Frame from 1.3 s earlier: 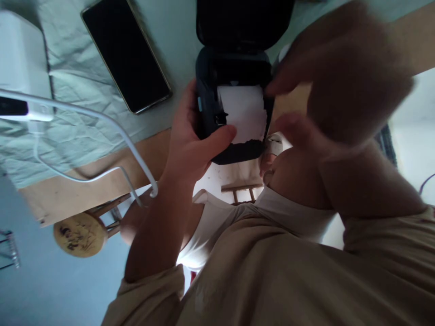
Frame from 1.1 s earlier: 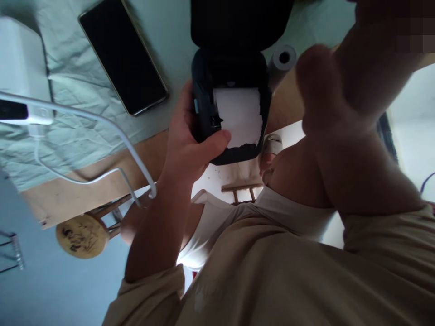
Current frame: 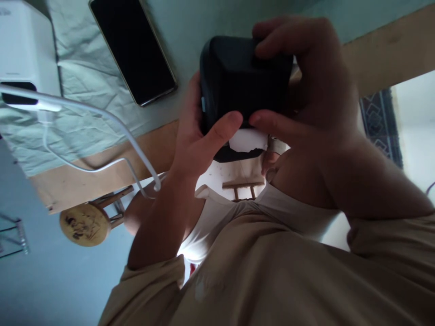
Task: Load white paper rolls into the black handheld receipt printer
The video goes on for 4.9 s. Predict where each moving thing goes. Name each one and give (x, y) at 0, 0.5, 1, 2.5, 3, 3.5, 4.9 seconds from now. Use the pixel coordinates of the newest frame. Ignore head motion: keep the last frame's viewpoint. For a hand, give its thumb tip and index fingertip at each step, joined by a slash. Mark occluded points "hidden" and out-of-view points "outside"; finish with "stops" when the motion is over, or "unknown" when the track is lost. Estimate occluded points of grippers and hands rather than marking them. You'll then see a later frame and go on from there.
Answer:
black handheld receipt printer: (243, 95) (242, 93) (245, 90) (237, 90) (236, 91) (244, 92) (245, 98)
thin white paper roll with wide core: (247, 140) (241, 135) (252, 94) (355, 17) (368, 15) stops
thick white paper roll with narrow core: (294, 58) (294, 58) (294, 58) (294, 58) (285, 60) (312, 38) (254, 134)
left hand: (220, 114)/(220, 62) (192, 76)/(220, 80) (207, 88)/(227, 69) (200, 67)/(223, 80) (187, 68)/(220, 81) (218, 76)/(228, 72) (249, 108)/(226, 66)
right hand: (253, 120)/(252, 58) (261, 136)/(258, 57) (275, 74)/(258, 56) (333, 51)/outside (279, 81)/(271, 30) (276, 93)/outside (260, 111)/(256, 41)

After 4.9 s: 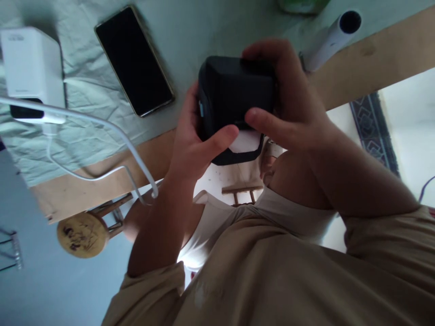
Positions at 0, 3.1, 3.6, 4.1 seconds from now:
black handheld receipt printer: (236, 109) (232, 103) (232, 99) (230, 96)
thin white paper roll with wide core: (333, 41) (336, 41) (315, 48) (265, 66)
thick white paper roll with narrow core: (245, 140) (289, 72) (289, 72) hidden
left hand: (239, 118)/(218, 82) (209, 97)/(218, 84) (210, 95)/(219, 82) (208, 100)/(205, 83)
right hand: (250, 120)/(243, 61) (319, 61)/(344, 6) unknown

